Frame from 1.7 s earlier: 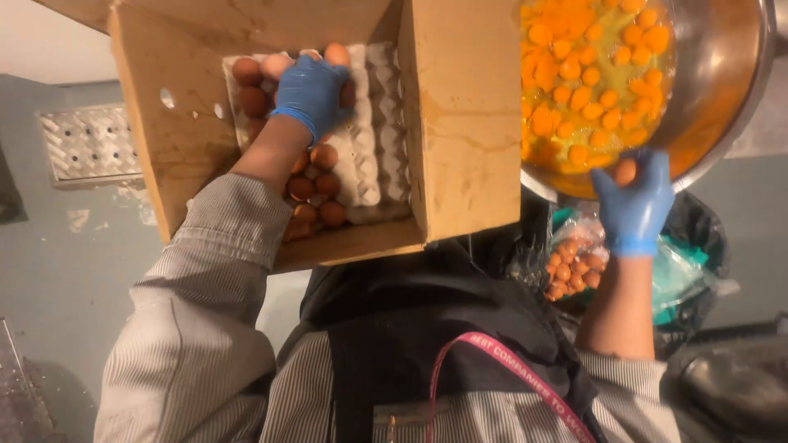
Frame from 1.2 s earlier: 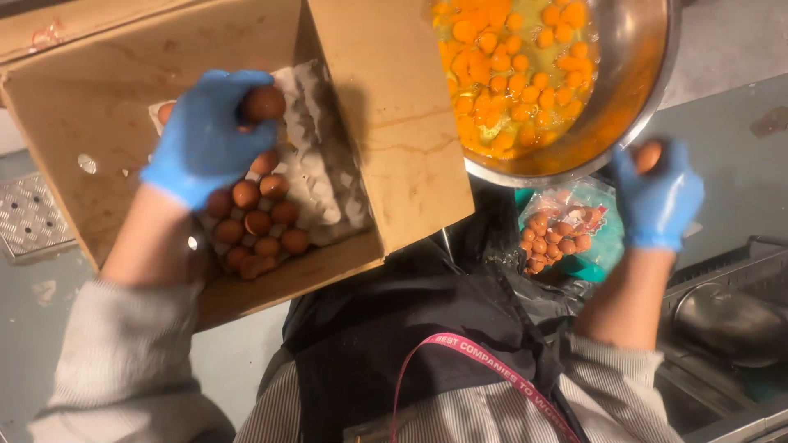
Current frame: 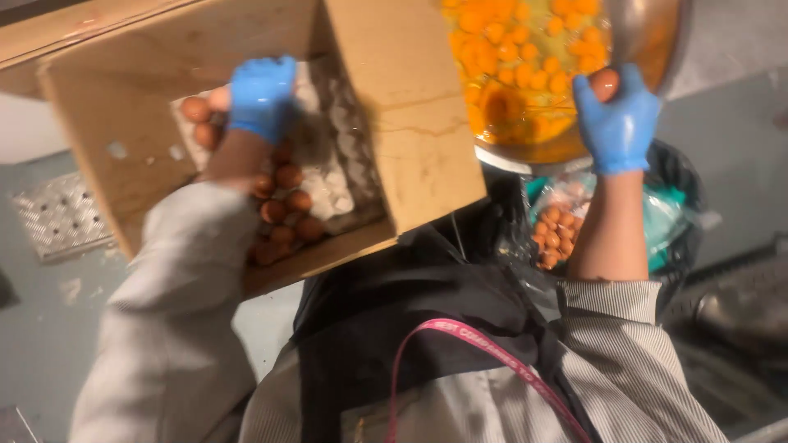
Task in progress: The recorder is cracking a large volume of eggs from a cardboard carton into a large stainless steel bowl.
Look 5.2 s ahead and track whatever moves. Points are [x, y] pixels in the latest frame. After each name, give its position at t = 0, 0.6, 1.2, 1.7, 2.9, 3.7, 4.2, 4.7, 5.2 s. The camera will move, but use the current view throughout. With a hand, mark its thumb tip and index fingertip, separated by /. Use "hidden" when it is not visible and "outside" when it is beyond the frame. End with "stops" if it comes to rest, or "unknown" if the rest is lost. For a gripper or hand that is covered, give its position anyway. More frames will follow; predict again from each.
brown egg: [346, 97] [505, 145] [559, 80] hidden hidden hidden hidden hidden hidden
brown egg: [309, 229] hidden hidden [300, 160] [667, 109] hidden hidden hidden hidden
brown egg: [299, 201] [299, 201] hidden hidden hidden [575, 104] [582, 78] hidden hidden
brown egg: [288, 175] [288, 175] [288, 175] [288, 175] [288, 175] hidden hidden [353, 143] [562, 145]
brown egg: [282, 153] [282, 153] [282, 153] [282, 153] [282, 153] [282, 153] [282, 153] [282, 153] [271, 138]
left hand: [288, 86]/[285, 75] [450, 184]/[449, 142] [299, 220]/[304, 218] [318, 191]/[318, 160] [284, 193]/[284, 191] [359, 110]/[336, 72] [281, 163]/[281, 163] [364, 158]/[341, 119] [279, 136]/[267, 118]
right hand: [580, 89]/[604, 85] [476, 161]/[501, 121] [536, 81]/[562, 73] [597, 158]/[651, 109] [638, 105]/[658, 94] [553, 108]/[564, 83] [571, 83]/[583, 70] [544, 160]/[597, 112] [548, 140]/[566, 127]

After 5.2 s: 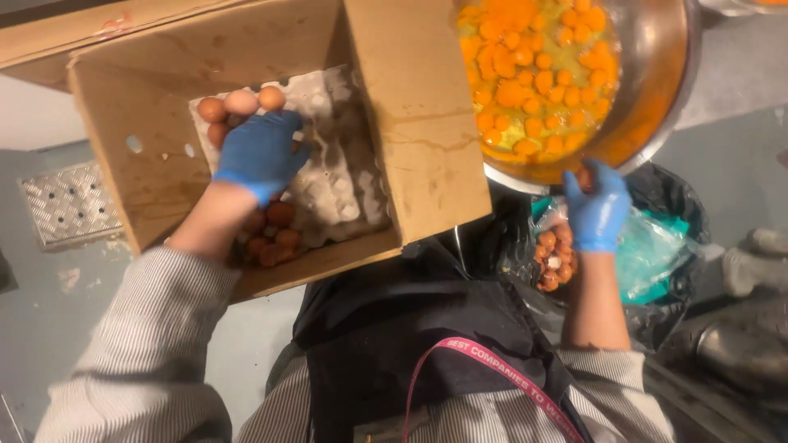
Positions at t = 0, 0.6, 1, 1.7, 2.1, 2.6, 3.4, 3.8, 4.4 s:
brown egg: [584, 178] [643, 194] hidden hidden hidden hidden hidden hidden hidden
brown egg: [292, 140] [295, 128] [517, 177] [589, 116] hidden hidden hidden hidden hidden
dark brown egg: [284, 120] [284, 120] [284, 120] [308, 112] [326, 106] [578, 169] [645, 207] hidden hidden
light brown egg: [271, 97] [271, 97] [271, 97] [271, 97] hidden hidden [311, 89] [538, 163] [594, 127]
pale pinkish egg: [241, 102] [241, 102] [241, 102] [241, 102] [241, 102] [241, 102] [241, 102] [241, 102] [270, 90]
left hand: [312, 149]/[301, 131] [307, 153]/[302, 122] [489, 203]/[493, 148] [274, 121]/[285, 96] [342, 132]/[333, 87] [353, 122]/[336, 99] [320, 109]/[323, 74] [461, 179]/[457, 123] [262, 93]/[256, 83]
right hand: [570, 173]/[589, 161] [621, 181]/[661, 163] [500, 179]/[532, 141] [574, 115]/[599, 109] [608, 192]/[659, 162] [560, 160]/[578, 155] [629, 189]/[668, 164] [513, 167]/[535, 140] [576, 124]/[600, 115]

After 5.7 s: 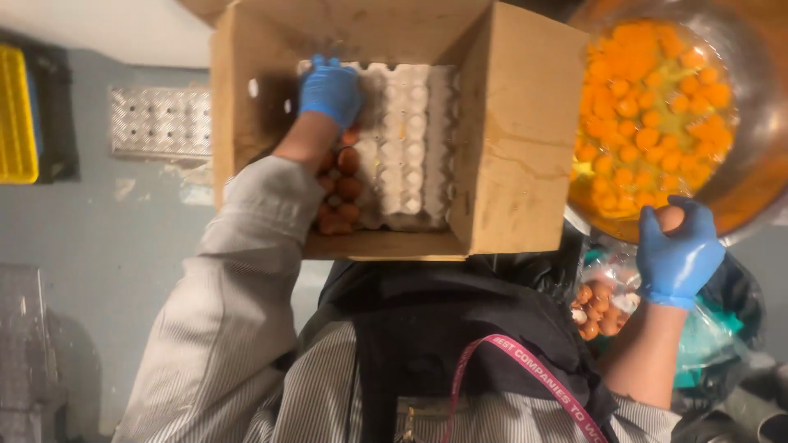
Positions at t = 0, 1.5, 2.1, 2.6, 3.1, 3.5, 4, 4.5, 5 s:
dark brown egg: hidden [303, 104] [451, 110] [636, 209] [684, 181] [659, 256] hidden hidden hidden
brown egg: [348, 95] [348, 95] [348, 95] [385, 105] [419, 115] [444, 122] [638, 211] [685, 168] hidden
dark brown egg: [350, 137] [350, 137] [350, 137] [350, 137] [350, 137] hidden hidden hidden [511, 148]
left hand: [352, 94]/[347, 80] [310, 69]/[282, 66] [440, 136]/[459, 94] [396, 108]/[387, 74] [310, 103]/[308, 81] [437, 148]/[451, 104] [395, 112]/[383, 74] [332, 121]/[328, 117] [507, 175]/[528, 129]
right hand: [645, 217]/[669, 211] [638, 182]/[659, 180] [663, 246]/[728, 219] [619, 199]/[640, 196] [667, 177]/[677, 175] [665, 235]/[713, 208] [618, 202]/[640, 195] [659, 169]/[682, 166] [613, 215]/[688, 184]

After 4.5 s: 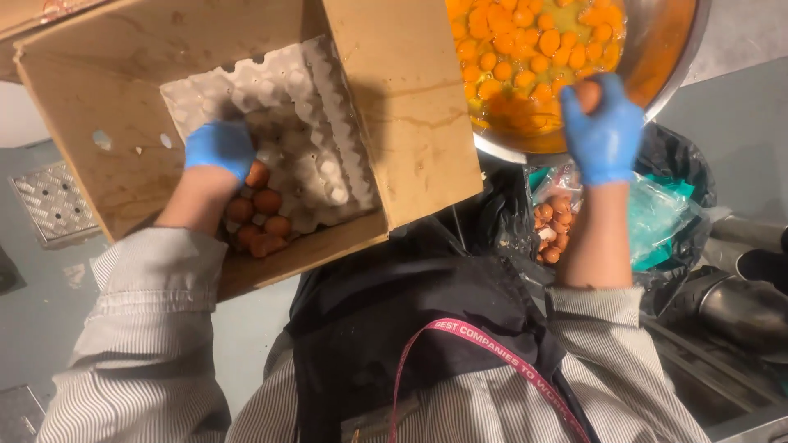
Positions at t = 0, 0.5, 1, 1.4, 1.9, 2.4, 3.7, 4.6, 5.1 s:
dark brown egg: hidden [399, 131] [576, 142] [592, 89] hidden hidden hidden hidden hidden
brown egg: [212, 159] [212, 159] [277, 150] [336, 141] [421, 129] [560, 146] hidden hidden hidden
brown egg: [227, 185] [227, 185] [227, 185] [227, 185] [227, 185] [227, 185] [467, 177] [652, 122] hidden
brown egg: [256, 175] [256, 175] [256, 175] [256, 175] [256, 175] [256, 175] [256, 175] [242, 149] [516, 141]
left hand: [245, 146]/[242, 143] [399, 161]/[405, 108] [226, 128]/[192, 121] [219, 155]/[205, 146] [420, 164]/[423, 97] [249, 145]/[219, 144] [456, 203]/[455, 152] [253, 162]/[243, 144] [443, 180]/[442, 112]
right hand: [570, 100]/[590, 91] [526, 164]/[577, 115] [552, 138]/[570, 123] [576, 88]/[588, 83] [531, 167]/[586, 116] [543, 142]/[563, 125] [455, 179]/[477, 138] [620, 116]/[644, 106] [500, 143]/[524, 112]

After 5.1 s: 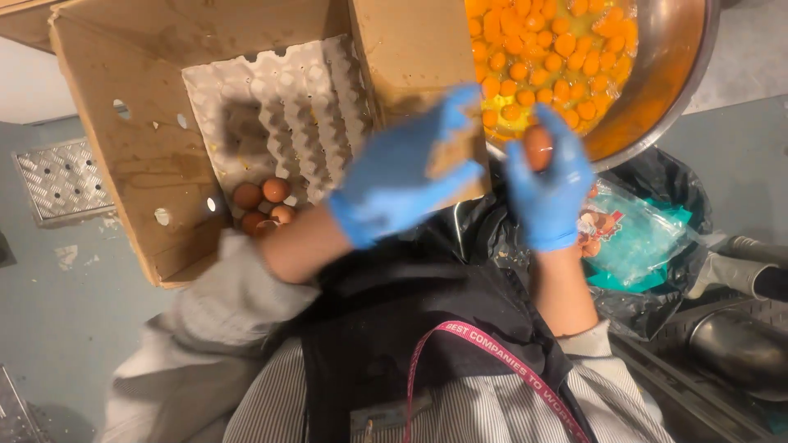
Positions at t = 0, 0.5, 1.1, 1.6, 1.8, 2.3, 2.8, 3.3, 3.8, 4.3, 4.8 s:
brown egg: [537, 146] [597, 127] hidden hidden hidden hidden hidden hidden hidden hidden hidden
brown egg: [276, 190] [281, 188] [404, 151] [569, 158] [591, 130] [663, 159] hidden hidden hidden hidden hidden
brown egg: [248, 194] [248, 194] [248, 194] [250, 184] [251, 180] [253, 170] [546, 148] [601, 113] [680, 136] hidden hidden
broken brown eggshell: [268, 232] [268, 232] [268, 232] [268, 232] [268, 232] [268, 232] hidden hidden hidden [294, 219] [781, 136]
left hand: [466, 178]/[471, 111] [280, 200]/[267, 182] [417, 177]/[404, 138] [295, 168]/[283, 152] [261, 210]/[234, 196] [264, 185]/[254, 164] [424, 172]/[414, 127] [301, 231]/[286, 208] [266, 232]/[268, 221] [291, 193]/[288, 198] [695, 108]/[671, 115]
right hand: [517, 148]/[545, 119] [581, 127]/[598, 116] [578, 187]/[622, 150] [551, 159]/[567, 145] [572, 133]/[594, 120] [645, 160]/[668, 142] [524, 149]/[543, 128] [583, 116]/[602, 103] [660, 132]/[671, 121] [632, 206]/[672, 190] [728, 151]/outside

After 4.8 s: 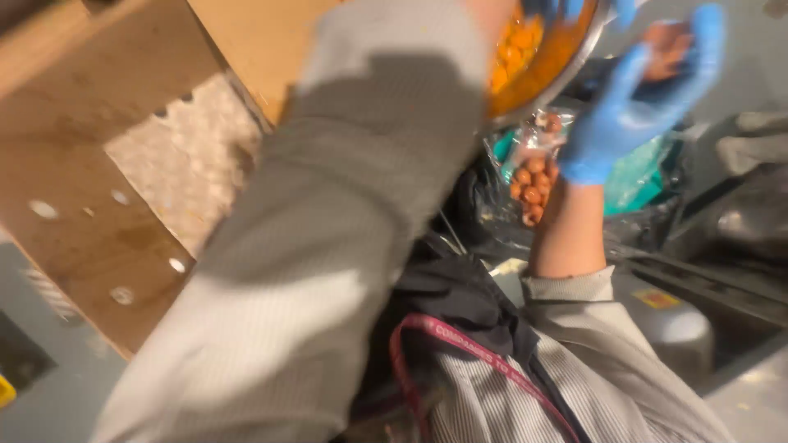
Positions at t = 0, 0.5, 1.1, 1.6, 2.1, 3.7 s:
brown egg: [223, 268] [223, 268] [252, 253] [245, 256] [455, 124] hidden
grey pulp egg tray: [191, 166] [191, 166] [191, 166] [191, 166] [191, 166] [173, 164]
left hand: [585, 43]/[570, 55] [247, 212]/[235, 211] [241, 254]/[224, 235] [244, 260]/[233, 255] [300, 205]/[277, 156] [97, 217]/[123, 177]
right hand: [632, 78]/[692, 51] [576, 175]/[604, 161] [508, 121]/[523, 93] [496, 143]/[510, 112] [428, 133]/[438, 102] [309, 192]/[283, 117]

